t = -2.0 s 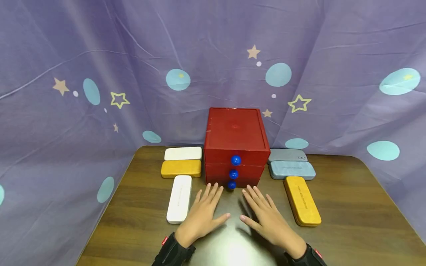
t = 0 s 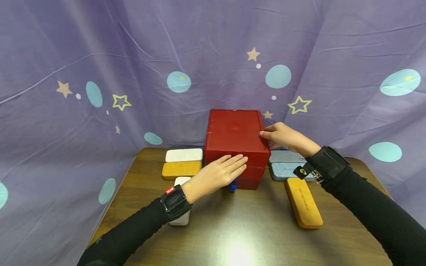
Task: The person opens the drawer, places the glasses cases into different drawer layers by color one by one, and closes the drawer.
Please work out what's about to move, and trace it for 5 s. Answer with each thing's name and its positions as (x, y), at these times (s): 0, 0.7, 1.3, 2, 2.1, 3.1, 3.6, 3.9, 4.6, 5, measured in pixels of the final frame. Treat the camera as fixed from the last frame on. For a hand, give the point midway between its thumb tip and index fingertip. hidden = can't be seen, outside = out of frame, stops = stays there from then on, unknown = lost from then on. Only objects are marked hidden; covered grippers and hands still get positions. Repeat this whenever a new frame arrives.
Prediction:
red drawer with blue knob: (241, 160) (241, 160) (242, 159) (242, 160) (242, 161) (239, 169) (239, 173) (240, 177) stops
left hand: (243, 170) (247, 168) (246, 165) (247, 168) (247, 169) (248, 188) (248, 196) (251, 205) (251, 211) (251, 212)

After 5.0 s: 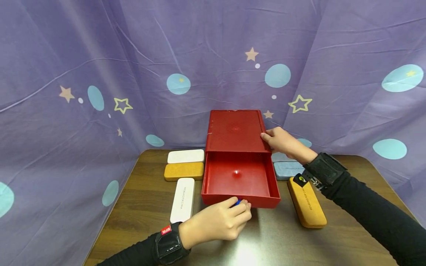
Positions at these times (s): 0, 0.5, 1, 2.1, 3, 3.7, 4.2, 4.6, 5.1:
left hand: (252, 212) (253, 217) (252, 209) (191, 159) (180, 151) (180, 156) stops

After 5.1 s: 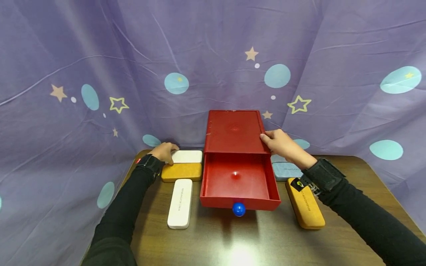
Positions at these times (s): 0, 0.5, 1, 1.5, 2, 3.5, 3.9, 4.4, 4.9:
white glasses case: (184, 157) (184, 156) (184, 155) (185, 155) (185, 154) (181, 155) (178, 155) (172, 148) (168, 138)
left hand: (178, 158) (178, 157) (180, 156) (182, 158) (180, 159) (179, 159) (177, 158) (170, 153) (169, 145)

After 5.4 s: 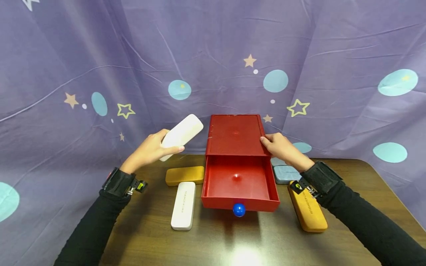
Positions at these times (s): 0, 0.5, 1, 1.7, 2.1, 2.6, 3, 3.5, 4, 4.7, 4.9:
white glasses case: (180, 137) (200, 138) (226, 152) (234, 164) (237, 171) (238, 176) (238, 175) (237, 176) (240, 177) stops
left hand: (180, 144) (201, 146) (223, 157) (229, 168) (232, 177) (236, 179) (236, 179) (234, 181) (236, 187) (236, 183) (235, 182)

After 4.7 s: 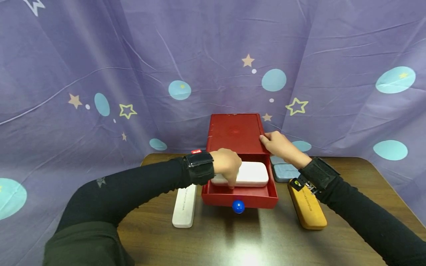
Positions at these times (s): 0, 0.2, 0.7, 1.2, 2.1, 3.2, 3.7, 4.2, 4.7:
white glasses case: (239, 174) (239, 173) (238, 169) (237, 166) stops
left hand: (235, 181) (235, 179) (232, 176) (230, 174) (232, 171) (206, 145) (192, 146) (188, 164) (183, 170)

